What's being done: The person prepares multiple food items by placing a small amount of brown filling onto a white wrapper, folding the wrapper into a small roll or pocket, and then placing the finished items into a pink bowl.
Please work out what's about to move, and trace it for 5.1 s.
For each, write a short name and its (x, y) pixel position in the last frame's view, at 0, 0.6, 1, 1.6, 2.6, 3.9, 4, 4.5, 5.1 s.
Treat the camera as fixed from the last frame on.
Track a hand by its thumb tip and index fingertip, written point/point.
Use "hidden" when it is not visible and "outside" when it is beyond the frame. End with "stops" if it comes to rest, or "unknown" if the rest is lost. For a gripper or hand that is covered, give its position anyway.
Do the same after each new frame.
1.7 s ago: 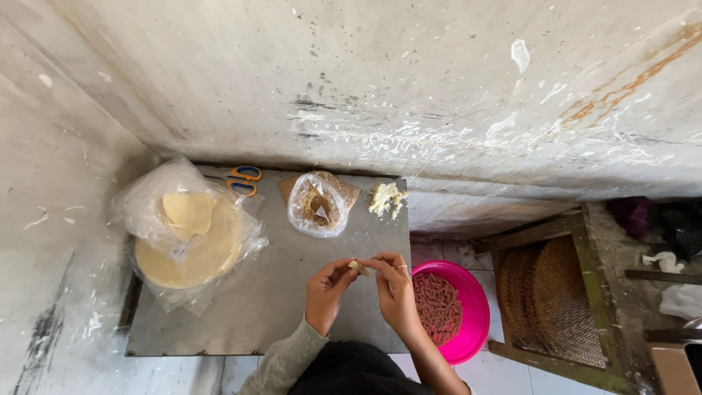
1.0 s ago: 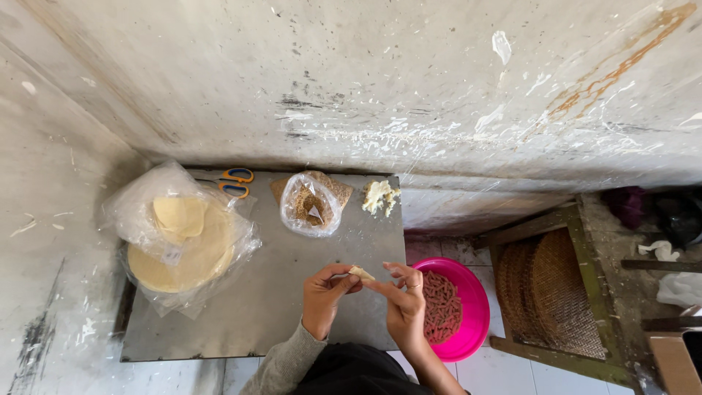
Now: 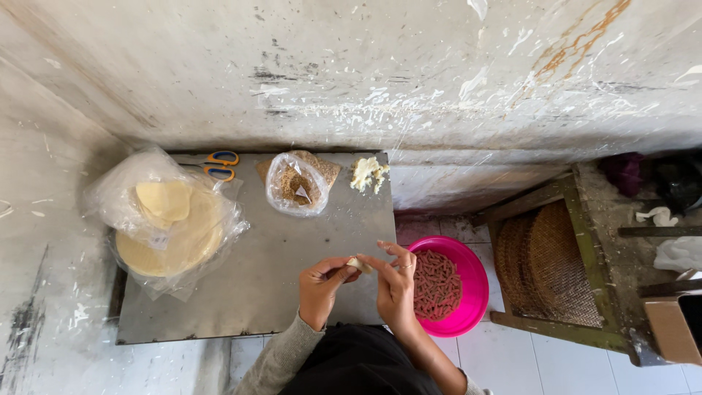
small rolled wrapper: (358, 263) (360, 259) (375, 267) hidden hidden hidden hidden hidden hidden
stack of triangular wrappers: (163, 201) (163, 201) (163, 201) (163, 201) (238, 212) (312, 238) stops
clear plastic wrapper bag: (132, 192) (132, 192) (132, 192) (132, 192) (219, 203) (163, 198) stops
left hand: (349, 268)/(352, 260) (350, 264)/(352, 255) (369, 275)/(366, 260) (304, 274)/(302, 265) (225, 222)/(215, 220) (152, 217)/(153, 214) (154, 220)/(155, 216) (152, 220)/(153, 220) (150, 223)/(148, 216)
right hand: (383, 272)/(364, 257) (391, 280)/(375, 273) (383, 278)/(399, 257) (468, 249)/(485, 235) (250, 220)/(241, 211) (247, 254)/(252, 245) (217, 261)/(218, 255) (173, 223)/(182, 203) (256, 269)/(256, 262)

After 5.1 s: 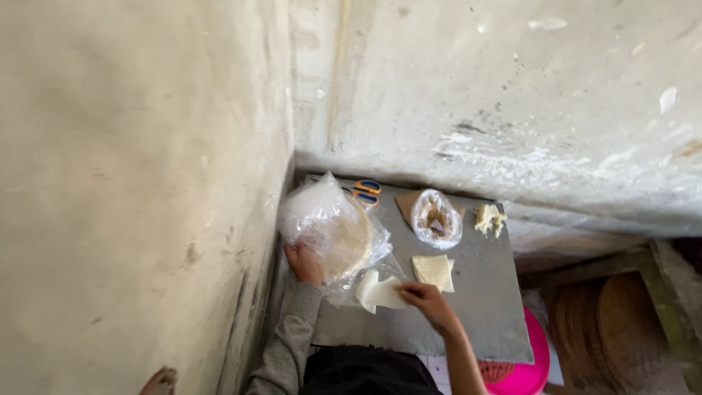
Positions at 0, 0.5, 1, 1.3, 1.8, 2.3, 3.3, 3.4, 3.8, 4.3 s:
thin triangular wrapper: (392, 293) (498, 270) (485, 274) (490, 269) (484, 272) (484, 272) hidden hidden hidden hidden
thin triangular wrapper: hidden hidden hidden hidden hidden hidden hidden (453, 265) (469, 298) (477, 279)
left hand: (301, 237)/(298, 231) (314, 270)/(292, 263) (428, 308)/(425, 290) (452, 302)/(454, 286) (455, 297)/(453, 282) (456, 286)/(455, 282) (446, 270)/(444, 268) (454, 271)/(451, 266) (458, 296)/(460, 277) (447, 291)/(448, 285)
right hand: (403, 293)/(397, 286) (516, 279)/(516, 271) (503, 299)/(499, 282) (489, 290)/(489, 277) (455, 293)/(459, 284) (456, 278)/(458, 272) (500, 275)/(520, 261) (497, 275)/(514, 266) (476, 289)/(482, 286) (488, 290)/(498, 273)

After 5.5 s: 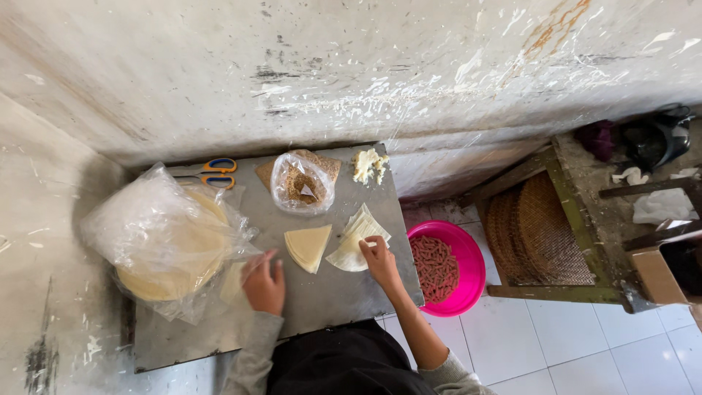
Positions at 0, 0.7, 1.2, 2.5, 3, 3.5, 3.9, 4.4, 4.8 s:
thin triangular wrapper: (233, 283) (228, 282) (317, 270) (359, 257) hidden hidden hidden hidden hidden
thin triangular wrapper: hidden hidden hidden hidden (327, 244) (360, 271) (363, 272) stops
left hand: (280, 261)/(272, 253) (233, 285)/(222, 278) (304, 264)/(311, 261) (316, 251)/(306, 238) (315, 252)/(310, 252) (328, 271)/(324, 263) (311, 268)/(307, 260) (306, 260)/(303, 259) (308, 263)/(301, 264)
right hand: (363, 245)/(368, 241) (371, 251)/(383, 231) (375, 251)/(386, 228) (372, 250)/(382, 239) (362, 250)/(369, 241) (362, 260)/(369, 240) (367, 256)/(378, 243) (366, 260)/(379, 241) (332, 267)/(334, 258)

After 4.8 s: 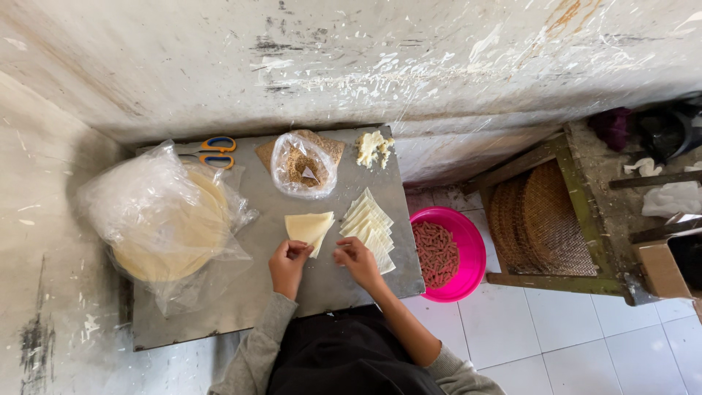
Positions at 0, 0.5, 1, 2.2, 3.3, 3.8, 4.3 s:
thin triangular wrapper: (318, 236) (363, 269) (369, 268) (384, 276) stops
left hand: (311, 247)/(304, 248) (337, 262)/(332, 257) (320, 253)/(315, 240) (354, 278)/(333, 250) (384, 265)/(354, 229) stops
right hand: (335, 251)/(337, 242) (372, 260)/(376, 246) (378, 257)/(390, 241) (404, 181)/(388, 160) (398, 258)/(377, 242) (381, 240)/(386, 230) (370, 225)/(383, 208)

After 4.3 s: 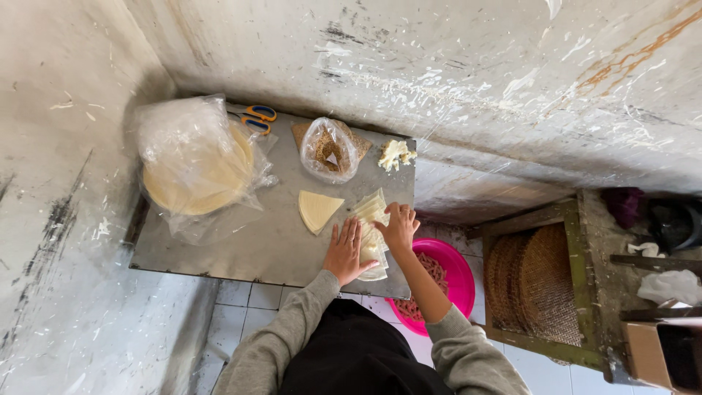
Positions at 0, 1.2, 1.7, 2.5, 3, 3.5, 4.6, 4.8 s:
right hand: (372, 224)/(388, 211) (376, 218)/(390, 203) (373, 213)/(390, 188) (374, 197)/(391, 183) (377, 201)/(392, 192) (377, 217)/(397, 200) (368, 232)/(387, 221) (385, 218)/(400, 214)

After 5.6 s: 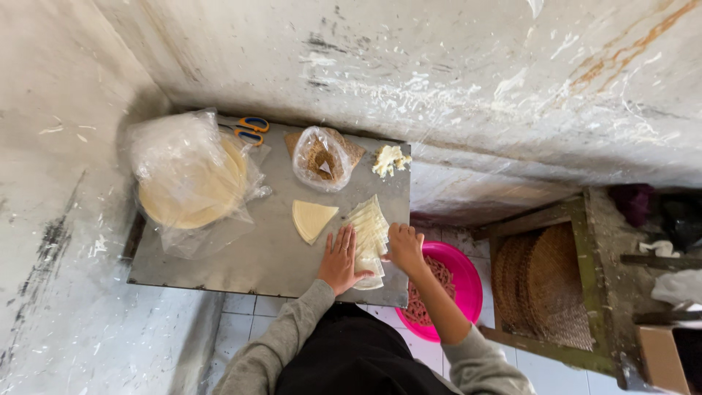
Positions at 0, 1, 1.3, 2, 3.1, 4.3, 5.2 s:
left hand: (374, 275)/(351, 229) (374, 276)/(352, 231) (373, 277)/(351, 231) (373, 278)/(350, 232) (373, 277)/(352, 232) (374, 282)/(348, 231) (312, 215)/(306, 203)
right hand: (381, 259)/(393, 233) (372, 249)/(386, 234) (377, 220)/(393, 203) (362, 241)/(374, 225) (376, 216)/(399, 194) (384, 274)/(409, 229) (375, 283)/(387, 277)

